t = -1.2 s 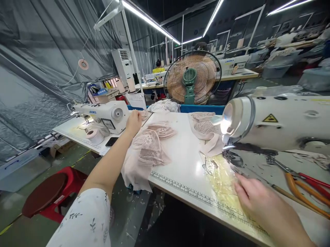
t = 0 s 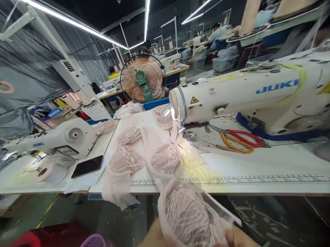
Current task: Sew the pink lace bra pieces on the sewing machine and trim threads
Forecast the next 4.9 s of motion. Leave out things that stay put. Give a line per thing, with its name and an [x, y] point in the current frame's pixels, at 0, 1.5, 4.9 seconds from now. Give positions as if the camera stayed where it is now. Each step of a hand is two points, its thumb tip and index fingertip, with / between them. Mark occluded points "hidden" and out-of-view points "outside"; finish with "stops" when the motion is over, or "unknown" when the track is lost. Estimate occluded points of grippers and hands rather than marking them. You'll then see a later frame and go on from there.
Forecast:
pink lace bra piece: [173, 180] [185, 183] [212, 203]
left hand: [177, 228]/[186, 205] [172, 164]/[173, 163] [187, 152]/[185, 140]

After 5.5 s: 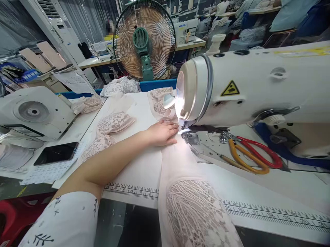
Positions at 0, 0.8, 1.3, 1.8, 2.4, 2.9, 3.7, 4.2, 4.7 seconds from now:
pink lace bra piece: [193, 209] [183, 186] [176, 177] [171, 175] [167, 169] [165, 164] [158, 169] [159, 175] [158, 174]
left hand: [177, 142]/[178, 130] [170, 126]/[173, 123] [183, 158]/[181, 156] [173, 152]/[183, 149] [173, 143]/[181, 139] [175, 140]/[172, 139] [163, 156]/[167, 158] [181, 160]/[183, 153] [180, 159]/[181, 150]

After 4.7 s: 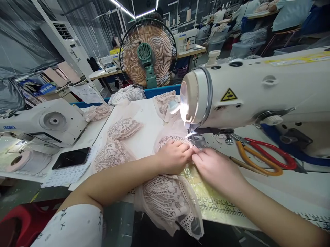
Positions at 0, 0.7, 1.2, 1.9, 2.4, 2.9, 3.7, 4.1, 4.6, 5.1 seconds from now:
pink lace bra piece: [168, 177] [167, 174] [166, 178] [167, 164] [165, 154] [165, 150] [166, 154] [172, 155] [175, 157] [176, 155]
small dark thread snips: hidden hidden hidden hidden [205, 152] [205, 152] hidden hidden [220, 175] hidden
left hand: [189, 161]/[189, 153] [187, 162]/[184, 148] [182, 168]/[193, 167] [184, 155]/[190, 157] [180, 145]/[188, 148] [177, 140]/[183, 139] [177, 140]/[175, 144] [173, 156]/[186, 147] [179, 153]/[176, 157] [183, 149]/[183, 151]
right hand: [204, 160]/[197, 162] [203, 165]/[199, 164] [209, 168]/[203, 170] [200, 155]/[198, 159] [200, 155]/[196, 152] [199, 157]/[196, 152] [182, 183]/[178, 175] [201, 169]/[190, 160] [200, 166]/[192, 157] [200, 159]/[197, 167]

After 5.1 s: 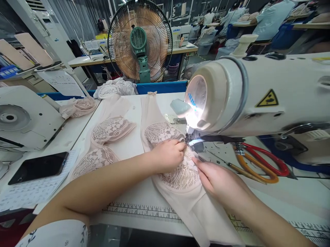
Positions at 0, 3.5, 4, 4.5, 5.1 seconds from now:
pink lace bra piece: [173, 161] [175, 131] [173, 125] [170, 113] [168, 109]
small dark thread snips: hidden hidden [207, 171] [203, 165] [200, 159]
left hand: [181, 155]/[180, 156] [191, 192]/[196, 185] [188, 174]/[191, 171] [183, 160]/[188, 158] [177, 146]/[181, 145]
right hand: [201, 167]/[195, 175] [234, 205]/[206, 189] [225, 184]/[199, 171] unknown

